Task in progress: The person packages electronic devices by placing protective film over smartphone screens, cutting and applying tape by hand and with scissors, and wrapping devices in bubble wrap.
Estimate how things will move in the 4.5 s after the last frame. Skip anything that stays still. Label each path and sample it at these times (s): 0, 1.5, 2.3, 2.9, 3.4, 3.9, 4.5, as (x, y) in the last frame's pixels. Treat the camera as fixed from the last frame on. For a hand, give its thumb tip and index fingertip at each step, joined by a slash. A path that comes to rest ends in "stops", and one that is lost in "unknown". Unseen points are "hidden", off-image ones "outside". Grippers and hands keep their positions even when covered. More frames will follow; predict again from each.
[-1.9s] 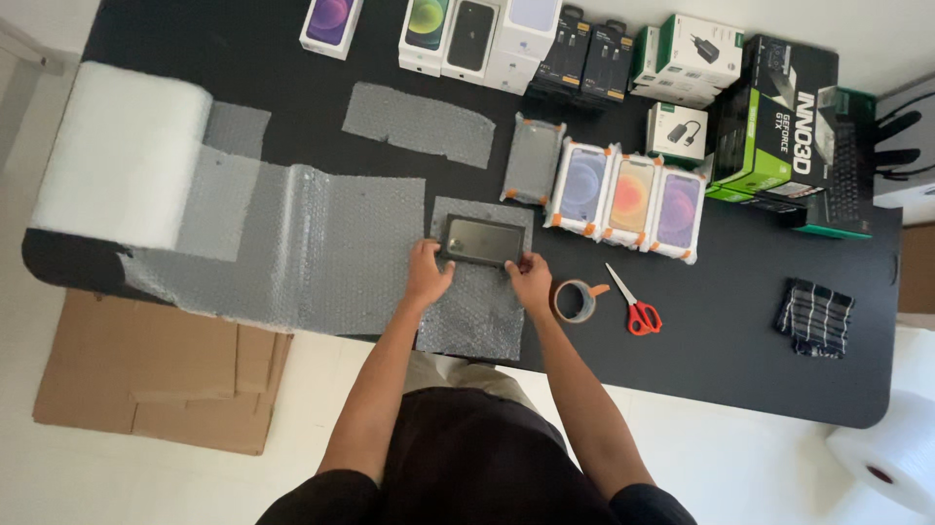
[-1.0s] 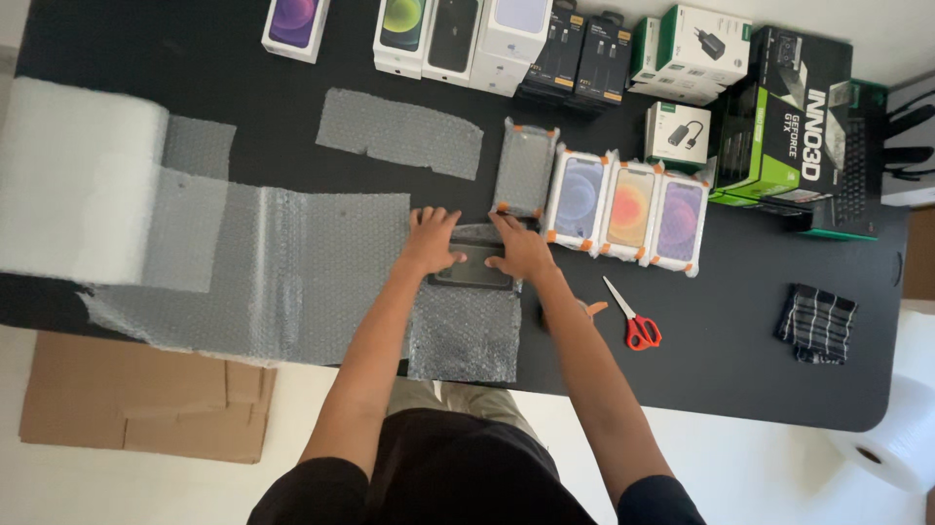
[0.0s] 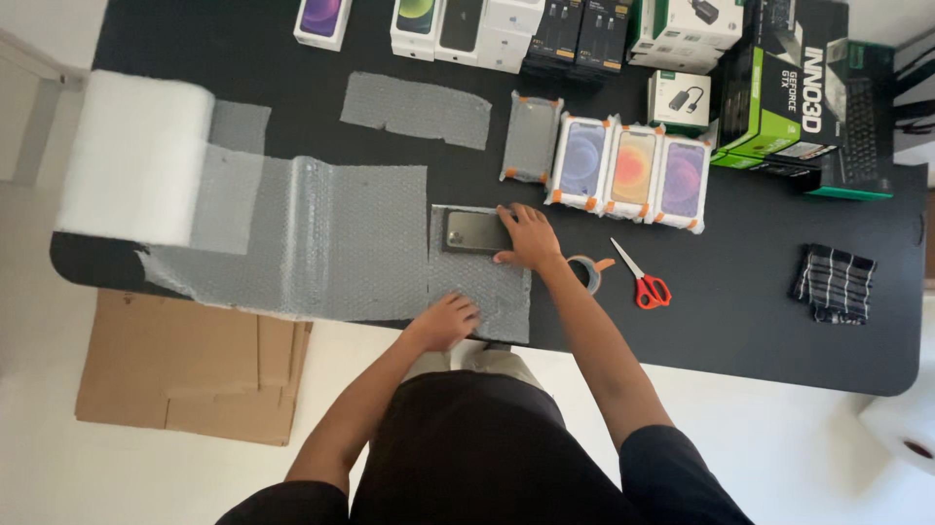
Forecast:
dark smartphone box: (479, 232) (479, 243) (482, 244) (486, 248) (493, 245) stops
bubble wrap sheet: (481, 284) (478, 238) (482, 240) (487, 240) (493, 237) (495, 248) (499, 248)
left hand: (470, 334)/(475, 318) (466, 219)/(471, 204) (469, 220)/(470, 208) (469, 223)/(473, 214) (474, 225)/(477, 214) (473, 239)/(473, 228) (471, 243)/(475, 234)
right hand: (497, 260)/(497, 208) (513, 224)/(509, 218) (507, 236)/(521, 234) (512, 228)/(519, 225) (519, 227)/(536, 218) (518, 243)/(521, 236) (522, 252)/(524, 241)

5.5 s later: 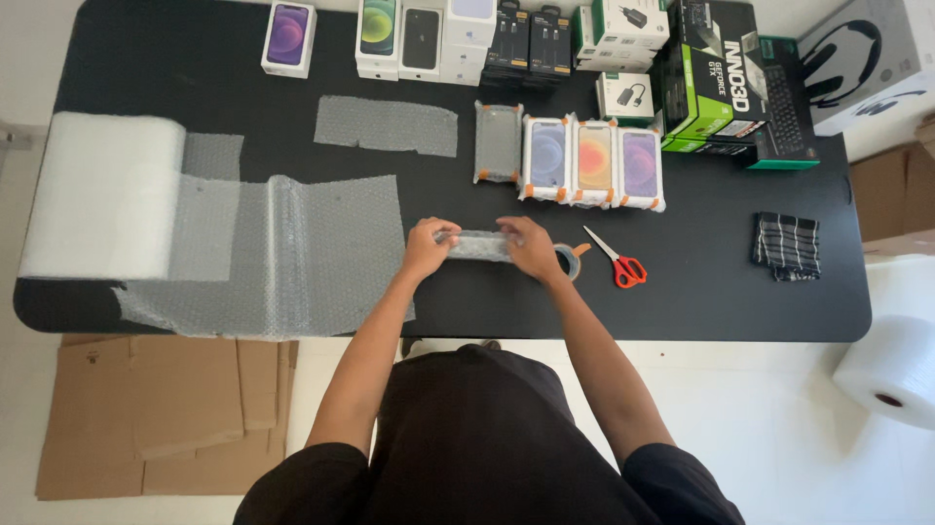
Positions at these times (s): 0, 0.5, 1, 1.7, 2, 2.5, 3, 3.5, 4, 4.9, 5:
orange tape roll: (564, 262) (564, 262) (564, 262) (564, 262) (564, 262) (564, 262) (558, 266) (546, 258) (493, 275) (540, 296) (546, 294)
short orange tape strip: (581, 249) (581, 249) (581, 249) (581, 249) (581, 249) (581, 249) (581, 251) (564, 235) (512, 257) (589, 267) (596, 263)
left hand: (458, 237)/(460, 231) (452, 235)/(458, 234) (482, 266)/(481, 243) (473, 268)/(472, 248) (473, 277)/(470, 269) (469, 270)/(467, 267) (473, 258)/(473, 254) (532, 269)/(524, 243) (476, 263)/(486, 239) (482, 288)/(480, 272) (465, 279)/(466, 271)
right hand: (509, 238)/(499, 217) (493, 239)/(492, 239) (494, 241)/(494, 243) (494, 264)/(491, 248) (490, 282)/(483, 266) (495, 274)/(486, 271) (583, 258)/(593, 248) (565, 265)/(571, 255) (513, 254)/(514, 245) (566, 299)/(588, 264) (575, 296)/(595, 259)

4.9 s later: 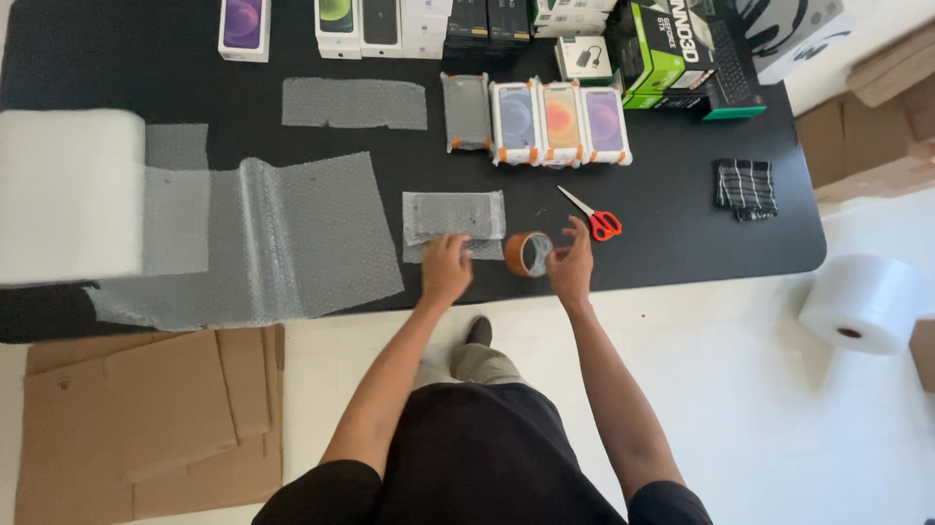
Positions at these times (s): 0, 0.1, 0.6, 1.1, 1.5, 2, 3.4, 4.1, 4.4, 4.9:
orange tape roll: (529, 254) (533, 253) (550, 236) stops
short orange tape strip: (573, 220) (578, 217) (586, 200) (486, 201) (460, 207) (465, 199) (453, 230) (452, 227) (455, 224) (458, 220)
left hand: (472, 250)/(468, 236) (454, 245)/(455, 237) (447, 239)/(447, 230) (456, 260)/(451, 248) (451, 258)/(449, 255) (451, 238)/(451, 238) (454, 237)/(452, 233) (454, 242)/(446, 232) (454, 240)/(448, 226) (457, 237)/(455, 219)
right hand: (554, 253)/(571, 216) (562, 251)/(577, 212) (569, 230)/(581, 196) (489, 232)/(484, 199) (466, 247)/(459, 208) (469, 243)/(463, 201) (460, 241)/(458, 230) (457, 226)/(459, 226) (454, 225)/(457, 222) (454, 219)/(492, 171)

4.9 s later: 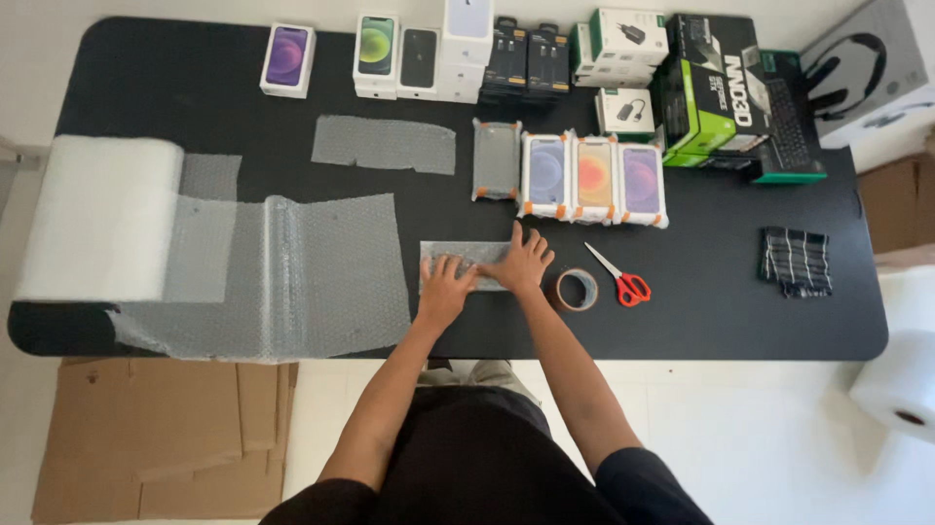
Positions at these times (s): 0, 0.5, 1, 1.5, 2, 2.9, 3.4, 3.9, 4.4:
dark smartphone box: (470, 265) (473, 249) (472, 241) stops
bubble wrap sheet: (470, 265) (473, 249) (472, 241) stops
orange tape roll: (574, 290) (562, 289) (541, 275) (517, 289) (522, 279) (486, 271) (474, 293) (487, 298) (506, 305)
left hand: (474, 285)/(473, 267) (474, 268)/(474, 252) (533, 276)/(515, 257) (491, 273)/(507, 275) (505, 261)/(499, 249) (485, 293)/(481, 244) (471, 269)/(490, 242) (486, 269)/(503, 259) (500, 296)/(515, 277)
right hand: (472, 267)/(517, 221) (534, 289)/(553, 280) (543, 299)/(541, 294) (539, 284)/(537, 244) (547, 302)/(549, 273) (507, 276)/(510, 234) (495, 298)/(481, 283) (502, 284)/(499, 281) (537, 284)/(540, 286)

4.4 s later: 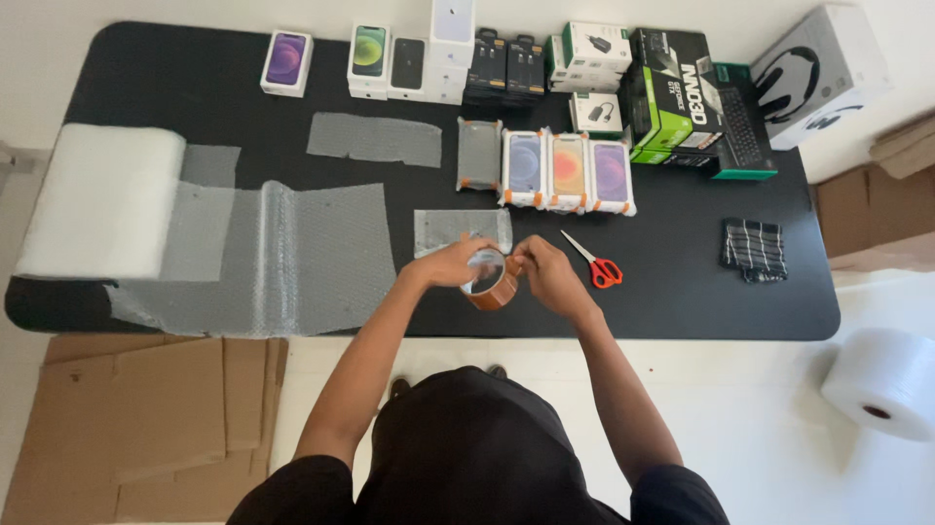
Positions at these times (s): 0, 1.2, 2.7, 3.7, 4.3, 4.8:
orange tape roll: (489, 280) (520, 274) (536, 276) (542, 270) (534, 257) (502, 256)
red-handled scissors: (596, 264) (596, 264) (596, 264) (596, 264) (581, 253) (579, 245)
left hand: (484, 270)/(497, 255) (527, 243)/(533, 240) (549, 247)/(551, 244) (554, 264)/(555, 238) (556, 259)/(543, 219) (522, 259)/(516, 215)
right hand: (517, 258)/(520, 260) (533, 258)/(538, 248) (540, 266)/(550, 242) (575, 270)/(578, 248) (587, 269)/(591, 262) (585, 269)/(580, 243)

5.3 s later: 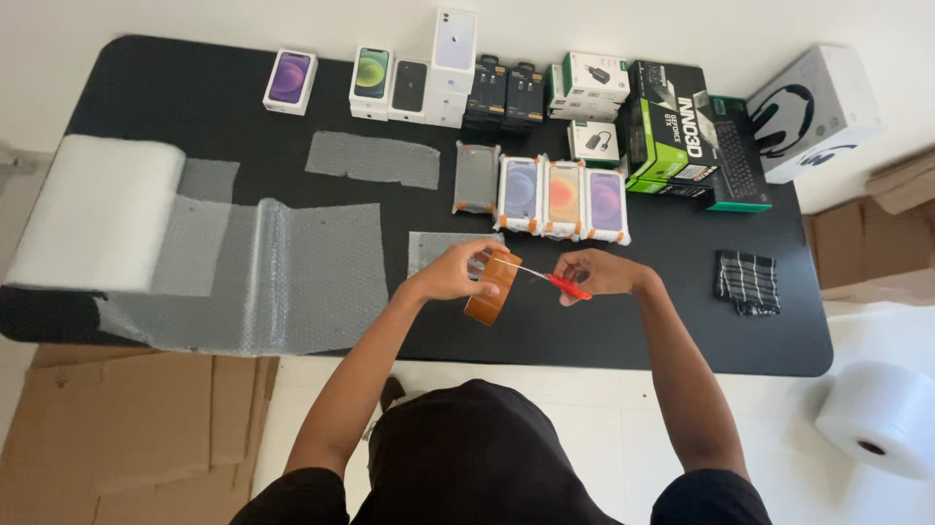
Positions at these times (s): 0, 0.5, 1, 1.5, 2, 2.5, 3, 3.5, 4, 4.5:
dark smartphone box: (449, 251) (449, 251) (449, 251) (449, 251) (449, 251) (449, 251) (449, 251) (461, 259) stops
bubble wrap sheet: (449, 251) (449, 251) (449, 251) (449, 251) (449, 251) (449, 251) (449, 251) (461, 259) stops
orange tape roll: (492, 287) (498, 286) (513, 300) (534, 303) (534, 292) (534, 302) stops
red-handled scissors: (555, 281) (559, 282) (586, 282) (588, 305) (586, 302) (594, 308) stops
short orange tape strip: hidden hidden (540, 257) (570, 256) (590, 280) (557, 273) (509, 277) (510, 271) (458, 282) (432, 274)
left hand: (505, 295)/(509, 252) (511, 296)/(518, 251) (525, 304)/(534, 255) (549, 314)/(572, 252) (549, 308)/(590, 281) (543, 290)/(558, 270) (495, 293)/(510, 274) (426, 286)/(429, 270) (424, 286)/(423, 280) (424, 277)/(425, 275)
right hand: (561, 308)/(556, 284) (562, 308)/(559, 287) (588, 310)/(586, 288) (590, 325)/(599, 315) (584, 318)/(596, 312) (563, 273)/(562, 265) (512, 283)/(511, 276) (511, 280)/(512, 277) (457, 289)/(460, 285) (433, 281)/(436, 279)

